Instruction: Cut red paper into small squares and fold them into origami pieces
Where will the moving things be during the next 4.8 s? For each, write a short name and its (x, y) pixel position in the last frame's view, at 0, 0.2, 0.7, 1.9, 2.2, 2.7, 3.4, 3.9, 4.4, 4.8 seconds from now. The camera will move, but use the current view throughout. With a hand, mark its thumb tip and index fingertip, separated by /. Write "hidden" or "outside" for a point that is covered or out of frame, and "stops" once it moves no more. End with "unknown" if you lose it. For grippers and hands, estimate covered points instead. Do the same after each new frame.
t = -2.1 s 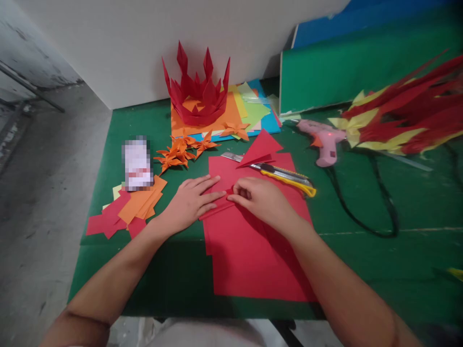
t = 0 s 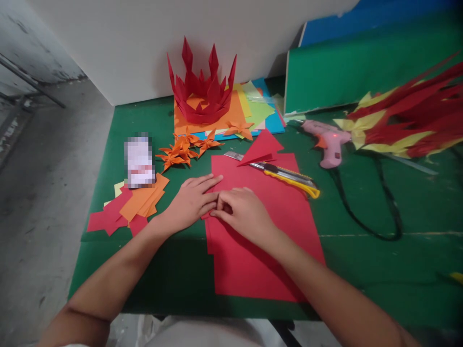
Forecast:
yellow utility knife: (276, 172) (276, 172) (276, 172) (271, 168) (269, 170) (270, 186) (272, 190) (270, 188) (272, 193) (268, 197)
small red paper strip: (208, 214) hidden hidden (224, 201) stops
left hand: (218, 202)/(219, 200) (214, 201)/(220, 199) (212, 199)/(224, 194) (222, 210)/(224, 182) (221, 210)/(219, 195) (219, 209)/(218, 201) (213, 198)/(226, 195) stops
right hand: (211, 210)/(224, 213) (205, 213)/(219, 215) (201, 215)/(217, 218) (273, 173)/(270, 167) (269, 173)/(255, 165) (267, 185)/(249, 186) (257, 192)/(245, 193) (256, 192)/(244, 194) (261, 197)/(249, 200) (250, 202)/(240, 204)

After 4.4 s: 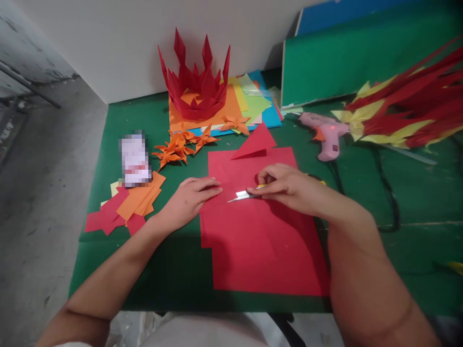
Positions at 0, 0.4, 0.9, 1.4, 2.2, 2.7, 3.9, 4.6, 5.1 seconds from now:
yellow utility knife: (269, 188) (264, 192) (254, 195) (248, 198) (247, 205) (247, 205) (247, 205) (249, 202) (259, 177)
folded red paper triangle: (224, 183) (225, 183) (225, 183) (226, 183) (225, 185) (225, 185) (215, 187) (259, 141) (259, 141)
small red paper strip: (218, 199) (219, 199) (217, 199) (215, 201) (216, 205) (217, 203) (165, 209) (137, 215) (137, 215)
left hand: (207, 194)/(222, 192) (208, 193)/(223, 192) (209, 193)/(222, 192) (208, 193)/(222, 192) (206, 194)/(224, 197) (219, 210)/(222, 191) (154, 205)/(161, 209) (208, 191)/(208, 170) (199, 188)/(205, 171)
right hand: (258, 192)/(246, 196) (247, 197)/(237, 200) (240, 201)/(229, 204) (233, 204)/(222, 208) (235, 181)/(216, 175) (231, 183)/(219, 179) (233, 184)/(225, 180) (240, 198)/(242, 186) (251, 180)/(254, 173)

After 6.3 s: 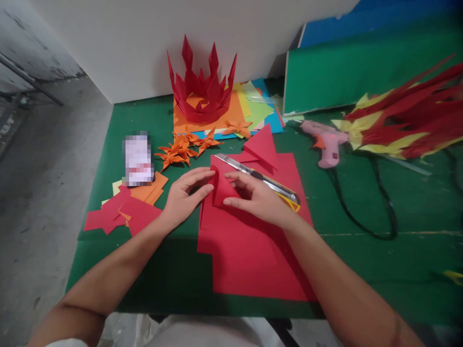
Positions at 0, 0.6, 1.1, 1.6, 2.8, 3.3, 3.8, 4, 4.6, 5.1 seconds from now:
red paper rectangle: (224, 193) (221, 196) (219, 199) (223, 196) (227, 197) (232, 195) (230, 204) (226, 202) (221, 202) (225, 204)
left hand: (213, 186)/(215, 176) (212, 185)/(215, 181) (212, 183)/(207, 177) (221, 193)/(216, 188) (219, 191)/(202, 182) (222, 193)/(215, 184) (223, 195)/(219, 191) (217, 194)/(221, 186) (212, 182)/(216, 185) (224, 199)/(218, 199)
right hand: (223, 201)/(220, 178) (226, 190)/(230, 172) (218, 200)/(210, 186) (213, 201)/(219, 172) (223, 187)/(247, 195) (239, 171)/(248, 194) unknown

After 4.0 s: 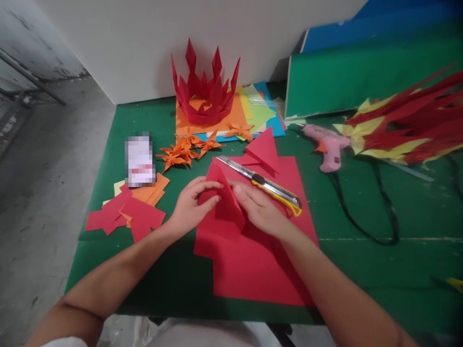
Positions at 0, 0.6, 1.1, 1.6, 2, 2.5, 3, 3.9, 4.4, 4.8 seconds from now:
red paper rectangle: (227, 204) (222, 205) (227, 206) (231, 204) (232, 204) (233, 205) (234, 205) (235, 205) (234, 208) (234, 212)
left hand: (218, 196)/(222, 189) (214, 185)/(218, 188) (225, 202)/(220, 201) (224, 198)/(215, 202) (227, 198)/(215, 198) (226, 198)/(215, 192) (226, 198)/(216, 193) (220, 200)/(230, 195) (221, 200)/(229, 199) (219, 204)/(233, 196)
right hand: (232, 187)/(217, 185) (223, 202)/(220, 174) (221, 196)/(235, 204) (231, 186)/(241, 191) (231, 184)/(246, 191) (232, 185)/(246, 190) (232, 184)/(246, 191) (231, 184)/(241, 187) (233, 182)/(241, 186) (231, 184)/(234, 187)

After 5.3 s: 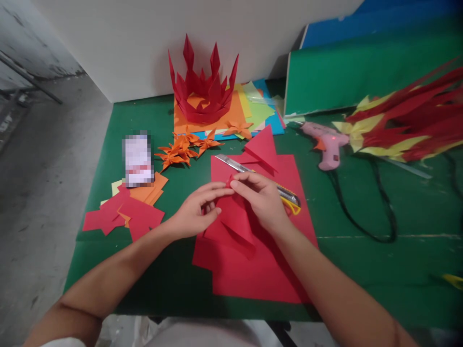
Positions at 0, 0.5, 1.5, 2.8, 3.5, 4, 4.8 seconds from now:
red paper rectangle: (234, 212) (235, 215) (235, 212) (233, 214) (232, 204) (226, 202) (212, 189)
left hand: (220, 209)/(237, 195) (218, 212)/(238, 197) (218, 211)/(238, 198) (215, 208)/(239, 196) (220, 207)/(229, 178) (218, 203)/(224, 174) (196, 175)/(191, 149)
right hand: (230, 182)/(233, 182) (231, 181)/(233, 184) (228, 183)/(230, 186) (228, 188)/(231, 189) (228, 183)/(234, 179) (229, 186)/(231, 193) (236, 185)/(241, 193)

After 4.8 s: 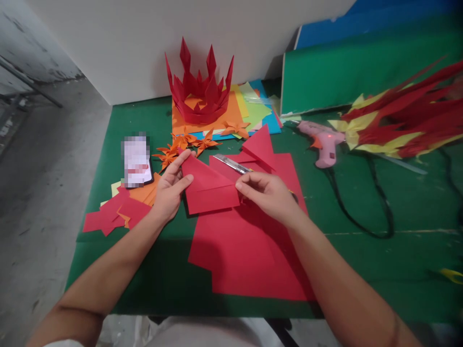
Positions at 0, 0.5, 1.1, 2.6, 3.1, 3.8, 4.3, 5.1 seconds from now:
red paper rectangle: (211, 188) (220, 192) (231, 205) (225, 185) (229, 190) (216, 204) (216, 203) (215, 198)
left hand: (194, 175)/(189, 150) (204, 182)/(200, 156) (217, 204)/(223, 175) (206, 184)/(195, 152) (204, 179)/(200, 172) (208, 188)/(216, 183) (209, 192)/(220, 196) (213, 199)/(217, 188)
right hand: (234, 184)/(239, 192) (230, 182)/(234, 186) (226, 195)/(230, 202) (243, 179)/(246, 184) (237, 195)/(236, 196) (228, 217)/(225, 219) (229, 208)/(228, 213) (222, 194)/(230, 196)

